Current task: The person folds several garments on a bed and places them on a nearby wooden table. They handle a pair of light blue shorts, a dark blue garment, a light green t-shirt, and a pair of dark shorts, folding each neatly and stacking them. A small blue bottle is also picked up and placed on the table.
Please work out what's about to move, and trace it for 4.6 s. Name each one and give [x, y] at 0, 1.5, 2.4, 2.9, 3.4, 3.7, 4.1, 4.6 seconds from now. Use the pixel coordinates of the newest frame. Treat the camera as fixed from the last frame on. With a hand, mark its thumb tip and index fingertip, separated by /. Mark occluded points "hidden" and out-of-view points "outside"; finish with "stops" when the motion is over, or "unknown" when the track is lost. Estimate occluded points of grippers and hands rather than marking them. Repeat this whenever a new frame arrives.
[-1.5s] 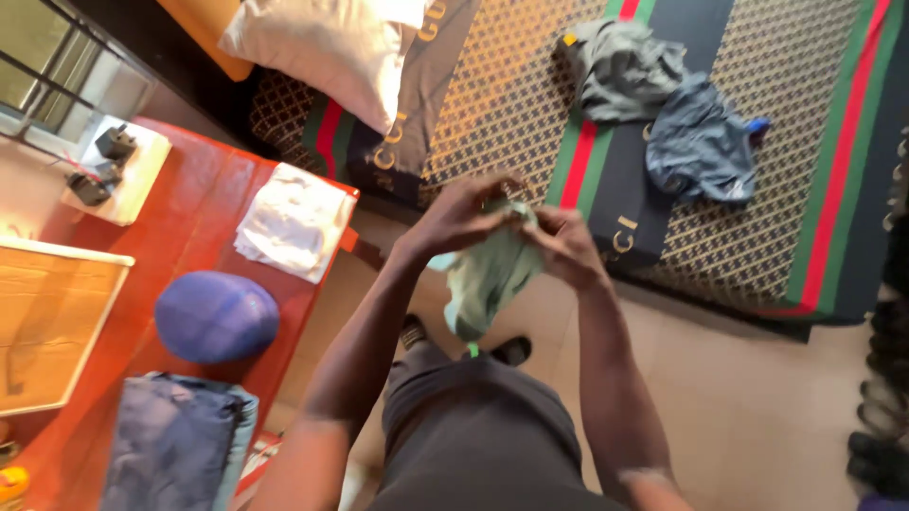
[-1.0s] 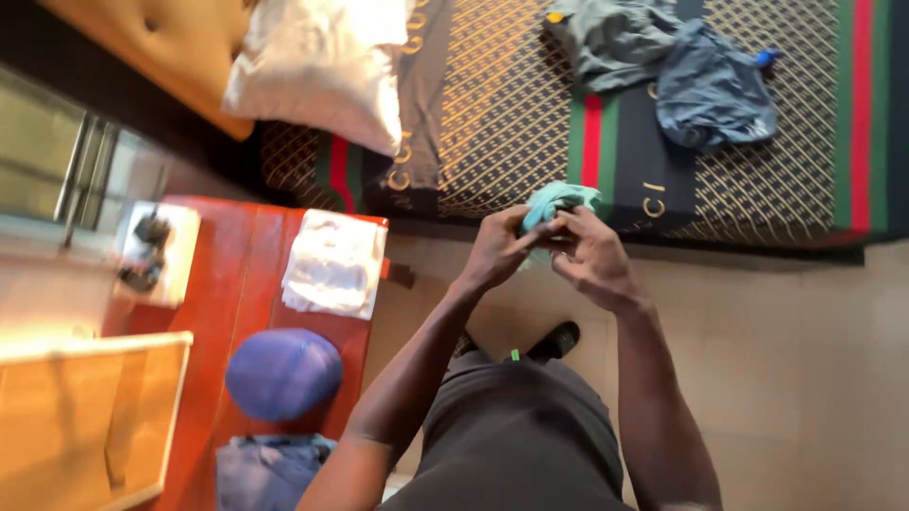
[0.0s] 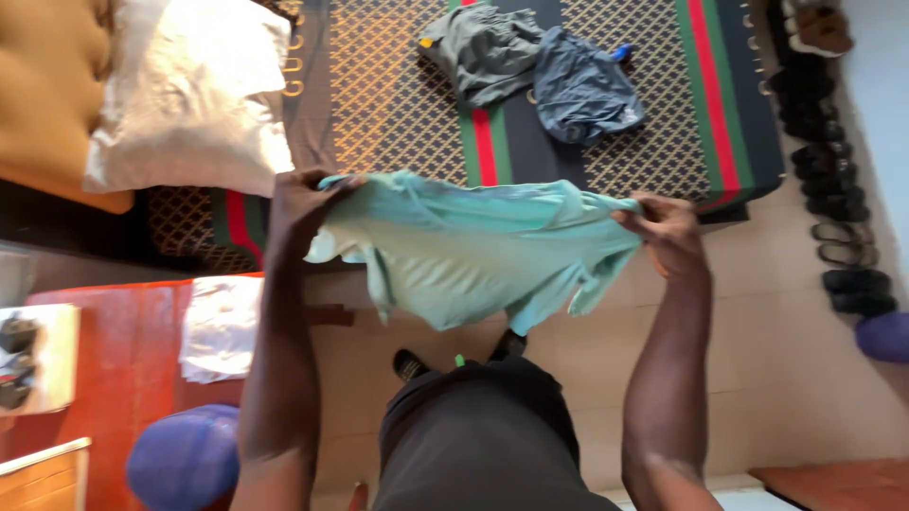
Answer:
light green t-shirt: [476, 248] [497, 200] [493, 190] [525, 206] [529, 216] [513, 222] [509, 223] [510, 214]
left hand: [356, 181]/[348, 185] [388, 175]/[387, 174] [386, 151]/[386, 155] [417, 164]/[413, 169] [423, 196]/[423, 195] [404, 180]/[404, 183] stops
right hand: [620, 215]/[624, 207] [616, 172]/[612, 183] [620, 172]/[620, 181] [645, 169]/[639, 170] [653, 171]/[652, 171] [625, 181]/[621, 169] [606, 199]/[605, 193] [617, 192]/[625, 173]

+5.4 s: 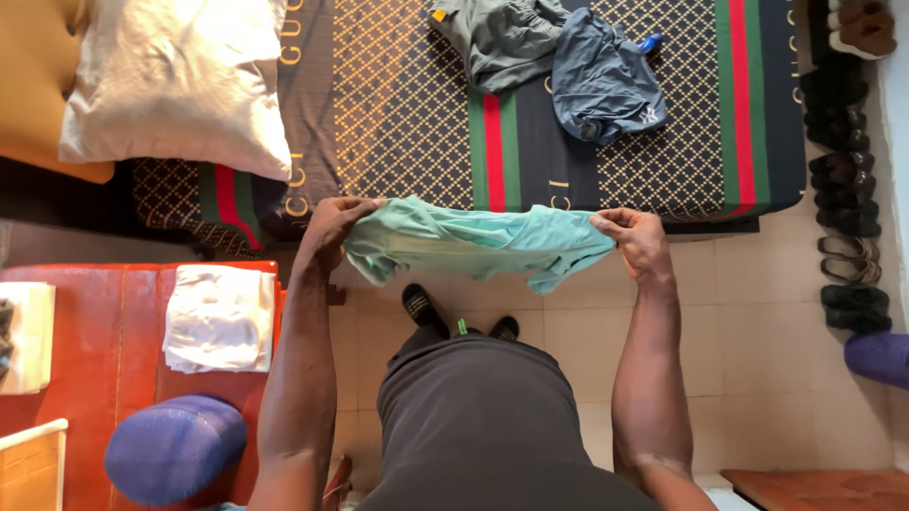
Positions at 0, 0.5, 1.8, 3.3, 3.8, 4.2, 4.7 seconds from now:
light green t-shirt: [480, 241] [487, 236] [489, 230] [473, 223] [494, 218] [570, 221] [569, 232]
left hand: [378, 201]/[380, 208] [386, 198]/[390, 196] [482, 202]/[478, 209] [445, 188]/[446, 187] [478, 191]/[480, 182] [542, 232]/[523, 191] [527, 239]/[520, 221]
right hand: [594, 222]/[595, 217] [601, 207]/[604, 207] [491, 221]/[488, 218] [508, 179]/[504, 174] [516, 208]/[520, 194] [592, 201]/[591, 184] [610, 222]/[613, 208]

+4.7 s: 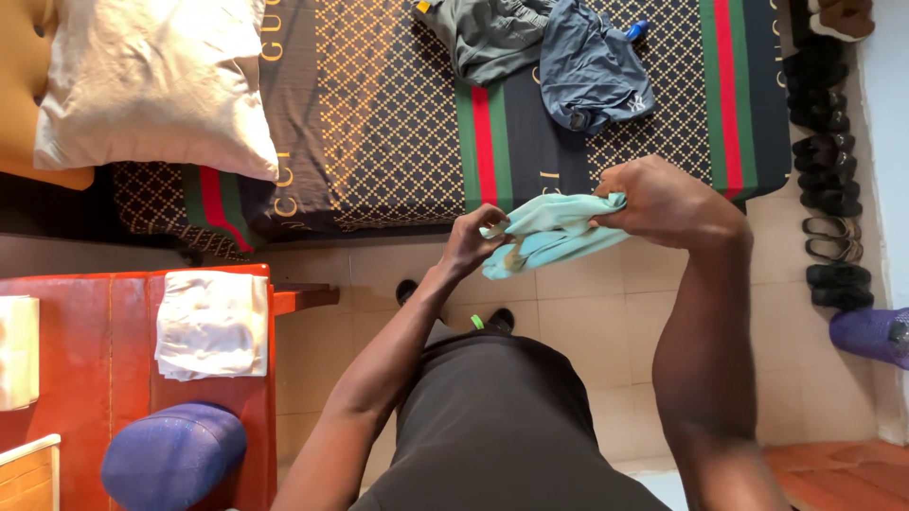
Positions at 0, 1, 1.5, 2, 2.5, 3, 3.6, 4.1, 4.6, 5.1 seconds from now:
light green t-shirt: [554, 231] [557, 233] [534, 213] [553, 192] [571, 175] [521, 159] [386, 49] [442, 124] [446, 149] [448, 150]
left hand: [512, 237]/[505, 219] [484, 240]/[485, 247] [405, 217]/[398, 205] [406, 211]/[414, 204] [427, 236]/[433, 233] [407, 248]/[413, 245] [275, 222]/[277, 216] [434, 207]/[426, 203] [473, 218]/[464, 220] [483, 212]/[475, 215]
right hand: [594, 223]/[597, 209] [604, 224]/[604, 214] [629, 225]/[635, 202] [671, 165]/[668, 136] [677, 119]/[666, 93] [603, 64]/[574, 49] outside [562, 115]/[544, 117] [573, 160]/[552, 164] [527, 207]/[521, 185]

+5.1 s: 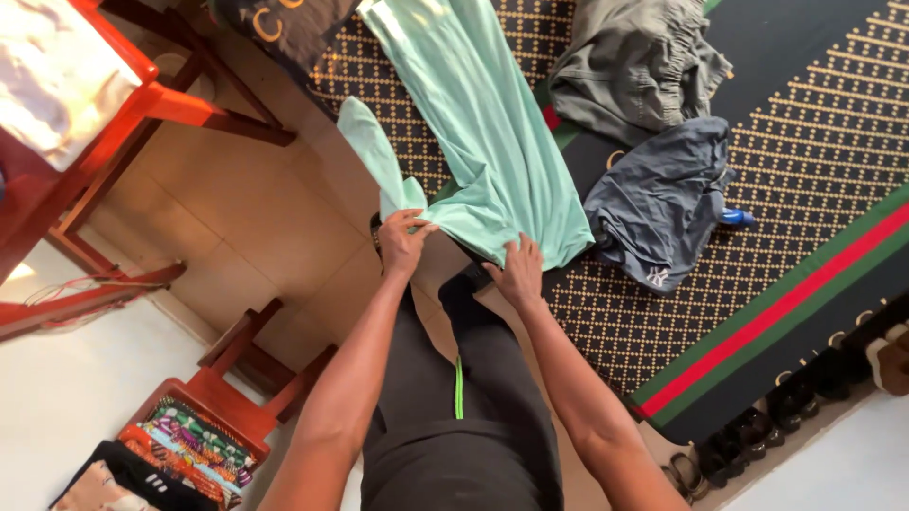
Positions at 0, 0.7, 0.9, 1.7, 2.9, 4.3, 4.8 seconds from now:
light green t-shirt: [483, 135] [486, 135] [499, 135] [512, 142] [486, 135] [464, 97] [471, 104]
left hand: [435, 229]/[427, 222] [442, 216]/[437, 210] [456, 226]/[447, 227] [441, 228]/[447, 234] [361, 178]/[350, 167] outside/[401, 1] [425, 22]/[424, 13]
right hand: [486, 266]/[505, 242] [459, 244]/[449, 232] [472, 255]/[462, 243] [481, 259]/[475, 249] [457, 258]/[490, 221] [536, 226]/[540, 225] [540, 228]/[545, 238]

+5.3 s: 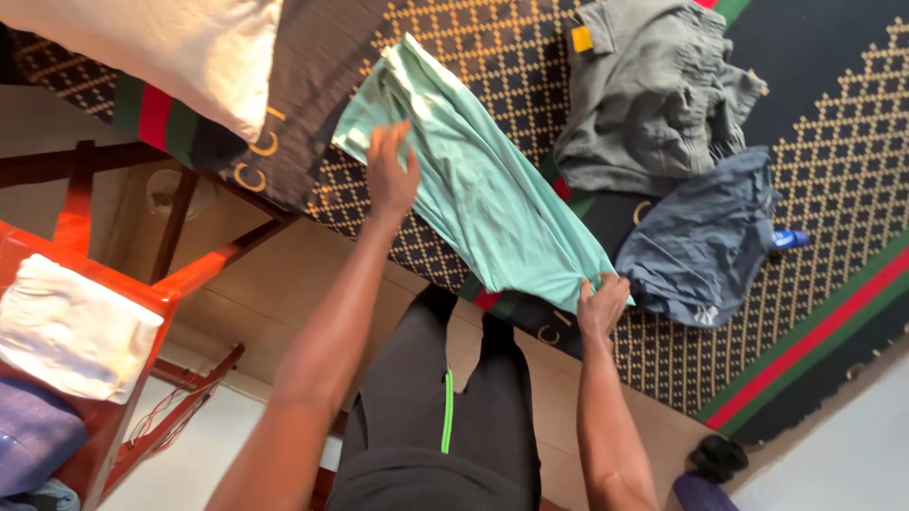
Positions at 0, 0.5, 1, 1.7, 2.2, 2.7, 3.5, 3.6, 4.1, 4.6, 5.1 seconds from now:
light green t-shirt: [476, 185] [471, 199] [459, 204] [484, 191] [507, 195] [515, 223] [450, 197] [455, 189] [467, 172] [464, 187] [483, 257]
left hand: [412, 150]/[408, 122] [505, 287]/[500, 274] [487, 270]/[482, 274] [497, 268]/[491, 264] [511, 274]/[501, 272] [523, 300]/[514, 301] [441, 243]/[454, 260] [439, 235]/[433, 258] [466, 235]/[441, 233] [474, 263]/[464, 254] [463, 319]/[425, 295]
right hand: [584, 280]/[603, 274] [584, 286]/[607, 263] [594, 294]/[609, 285] [589, 297]/[604, 281] [599, 290]/[598, 286] [629, 313]/[626, 299] [472, 157]/[476, 158] [450, 143]/[453, 151] [531, 192]/[559, 179] [528, 222]/[534, 220] [542, 291]/[547, 273]

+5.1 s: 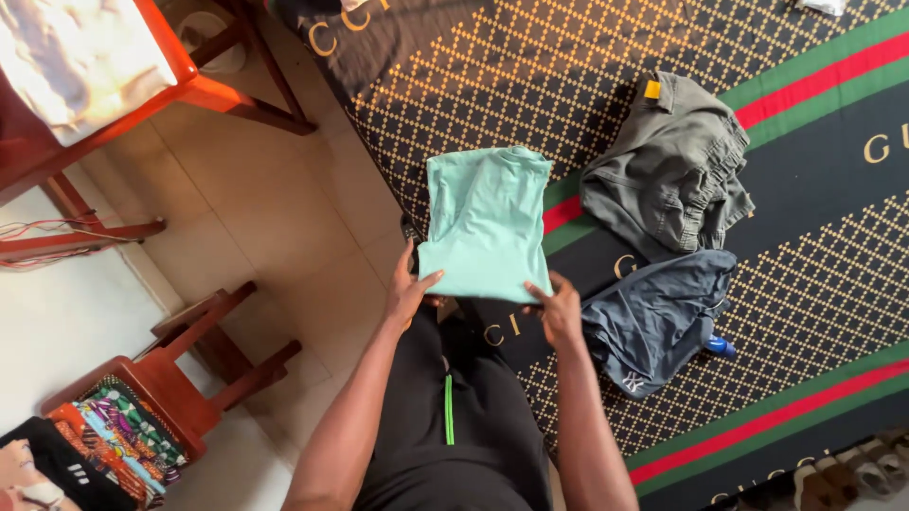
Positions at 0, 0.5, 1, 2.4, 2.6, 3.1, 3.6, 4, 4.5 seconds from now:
light green t-shirt: [486, 227] [484, 176] [492, 184] [215, 327] [152, 310] outside outside outside outside
left hand: [441, 275]/[411, 241] [435, 145]/[418, 132] [466, 188]/[452, 194] [119, 341]/[154, 311] [50, 328]/[88, 291] outside outside outside outside
right hand: [527, 285]/[536, 274] [560, 150]/[560, 150] [524, 182]/[547, 190] [259, 328]/[261, 288] [188, 305]/[193, 264] outside outside outside outside

